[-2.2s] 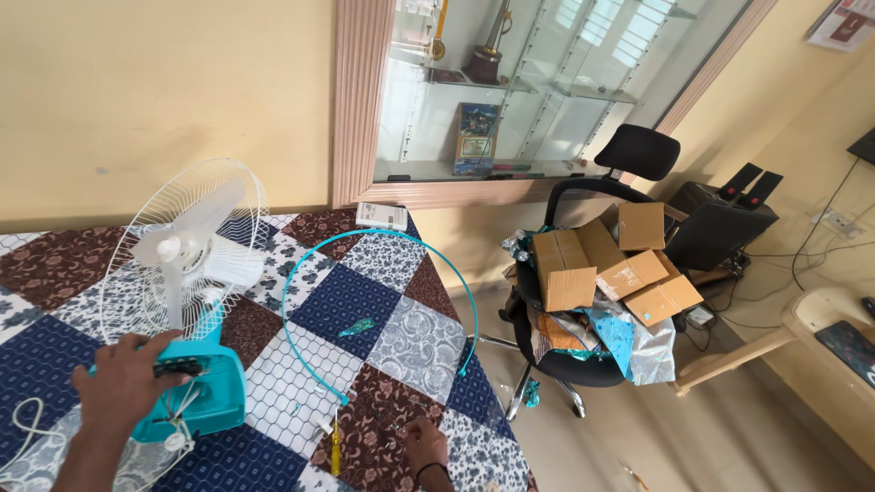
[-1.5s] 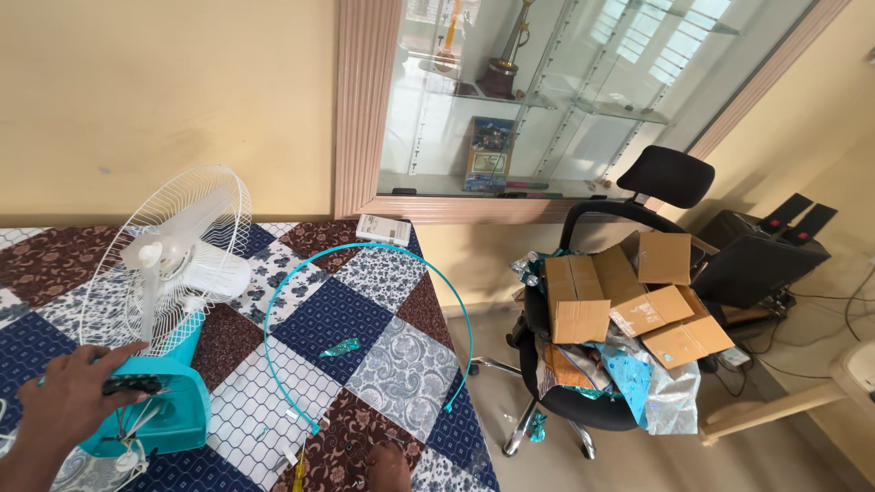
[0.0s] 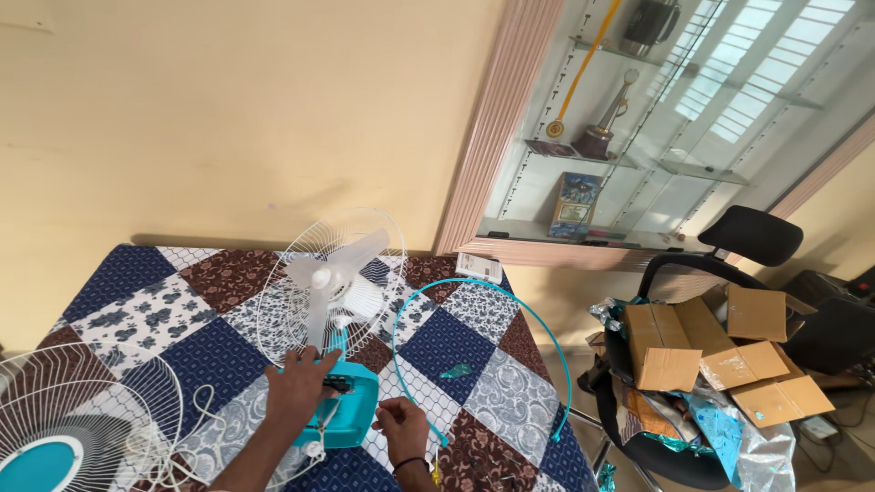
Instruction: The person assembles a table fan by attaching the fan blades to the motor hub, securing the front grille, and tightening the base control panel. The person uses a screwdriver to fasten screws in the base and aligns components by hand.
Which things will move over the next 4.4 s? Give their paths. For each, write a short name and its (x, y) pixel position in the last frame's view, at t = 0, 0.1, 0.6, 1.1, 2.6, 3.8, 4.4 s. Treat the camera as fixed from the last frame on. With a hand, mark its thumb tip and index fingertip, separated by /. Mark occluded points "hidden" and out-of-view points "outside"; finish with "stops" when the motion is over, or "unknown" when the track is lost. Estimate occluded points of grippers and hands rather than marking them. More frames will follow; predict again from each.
left hand: (334, 395)/(337, 350) (333, 395)/(336, 350) (331, 395)/(330, 361) (331, 398)/(326, 367) stops
right hand: (380, 409)/(380, 408) (374, 409)/(374, 407) (357, 402)/(359, 400) (354, 399)/(355, 400) (361, 409)/(360, 412) (356, 399)/(350, 405) (354, 404)/(355, 403)

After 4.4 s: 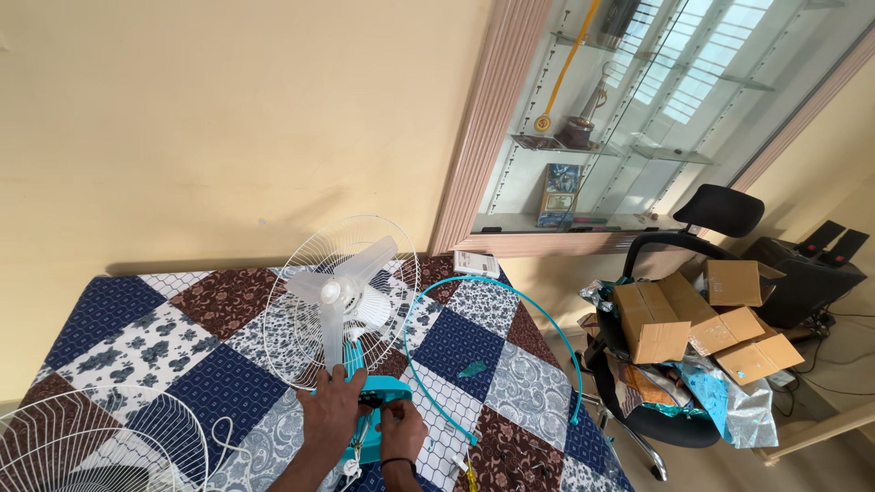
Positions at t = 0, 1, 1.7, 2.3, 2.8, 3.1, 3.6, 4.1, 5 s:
small metal screw: hidden hidden hidden hidden hidden hidden hidden (511, 476) (496, 444)
left hand: (367, 411)/(356, 381) (368, 412)/(356, 375) (374, 419)/(352, 366) (473, 430)/(469, 403) (505, 472)/(503, 450) (509, 473)/(509, 460) (506, 470)/(514, 457) (517, 483)/(508, 475) (503, 448)/(497, 444)
right hand: (387, 412)/(386, 411) (455, 443)/(458, 445) (459, 446)/(459, 446) (541, 476)/(540, 473) (574, 486)/(573, 483) (571, 491)/(566, 486) outside outside (528, 469)/(525, 466)

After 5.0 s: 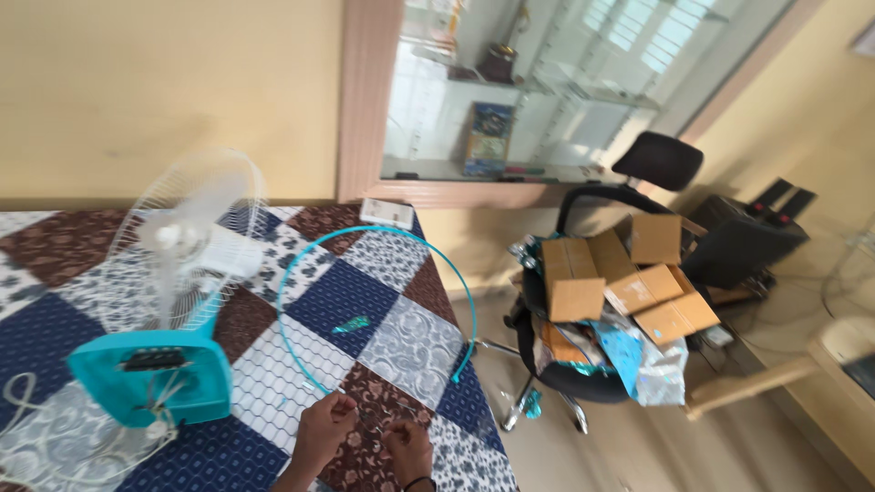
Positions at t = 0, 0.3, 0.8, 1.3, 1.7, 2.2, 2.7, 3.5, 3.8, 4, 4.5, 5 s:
teal and white table fan: (191, 303) (191, 303) (191, 303) (191, 303) (191, 303) (186, 309) (210, 310) (202, 310) stops
small metal screw: (350, 409) (315, 399) (237, 398) (170, 421) (121, 436) (171, 413) (218, 411) (203, 408) (192, 401) (172, 394) (155, 382) (155, 379)
left hand: (356, 413)/(352, 409) (314, 402)/(313, 398) (230, 400)/(229, 391) (166, 426)/(161, 401) (110, 447)/(102, 422) (83, 402)/(72, 354) (137, 385)/(147, 333) (127, 389)/(149, 329) (125, 380)/(156, 331) (122, 376)/(158, 331) (127, 385)/(163, 330) (125, 387)/(157, 334)
right hand: (387, 434)/(386, 431) (330, 408)/(330, 402) (248, 406)/(246, 400) (175, 426)/(179, 425) (137, 439)/(144, 436) (175, 414)/(178, 416) (216, 413)/(222, 411) (202, 411)/(208, 409) (191, 405)/(198, 402) (172, 399)/(178, 398) (157, 392)/(162, 389) (156, 389)/(160, 384)

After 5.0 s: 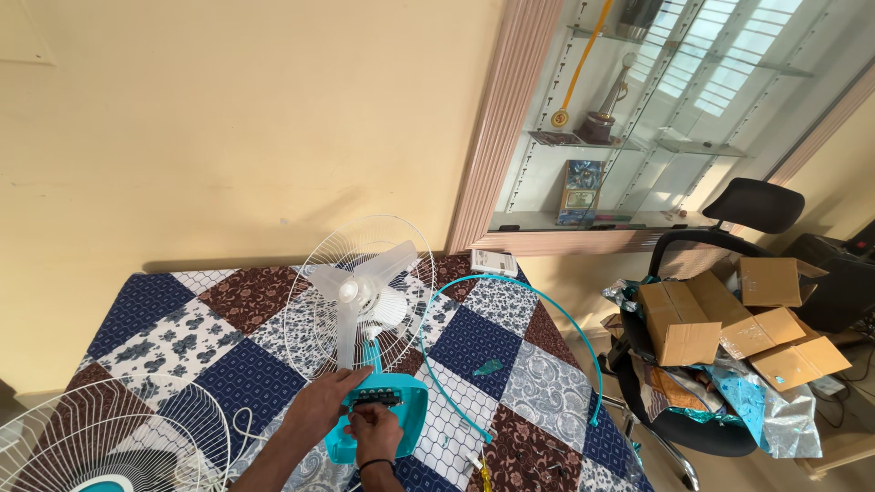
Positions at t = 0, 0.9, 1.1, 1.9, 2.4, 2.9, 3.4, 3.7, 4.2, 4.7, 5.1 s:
white power cord: (239, 452) (239, 452) (239, 452) (239, 452) (239, 452) (239, 452) (239, 452) outside outside outside (235, 456)
left hand: (344, 412)/(367, 368) (344, 410)/(366, 367) (341, 406)/(368, 366) (343, 407)/(368, 369) (344, 413)/(368, 368) (340, 418)/(328, 369) outside/(325, 479) outside (301, 486)/(299, 481) outside (314, 429)/(306, 416)
right hand: (354, 416)/(355, 412) (351, 412)/(351, 411) (351, 412)/(350, 411) (355, 410)/(351, 415) (357, 418)/(354, 419) (392, 437)/(388, 435) (403, 474)/(400, 470) (404, 485)/(406, 475) outside/(369, 481) outside/(364, 477) (407, 484)/(398, 483)

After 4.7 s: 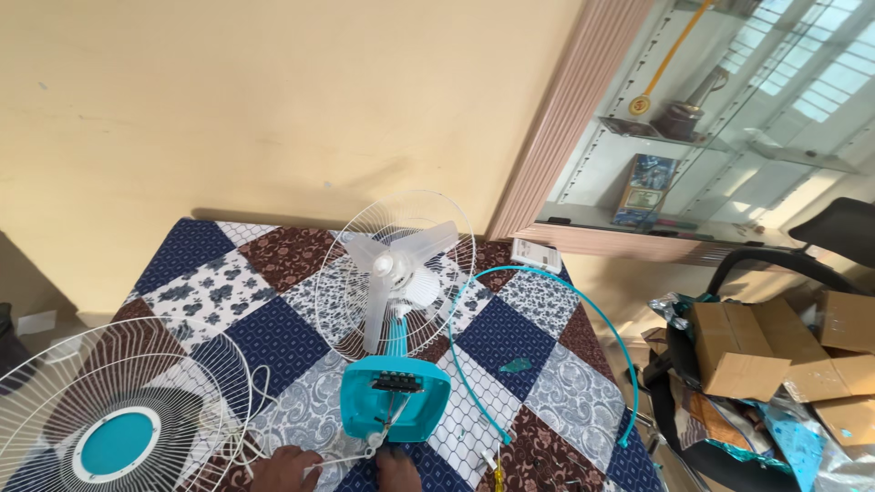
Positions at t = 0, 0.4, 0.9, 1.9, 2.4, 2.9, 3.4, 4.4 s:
white power cord: (249, 437) (257, 403) stops
left hand: (322, 470)/(325, 453) (333, 394)/(328, 381) (375, 373)/(395, 338) (366, 387)/(390, 344) (366, 385)/(391, 346) (365, 386)/(390, 344) (360, 388)/(388, 345) (363, 381)/(389, 343)
right hand: (379, 467)/(375, 446) (415, 461)/(407, 459) (428, 432)/(431, 427) (372, 387)/(374, 385) (374, 385)/(380, 386) (372, 384)/(375, 385) (369, 381)/(373, 382) (377, 383)/(371, 386)

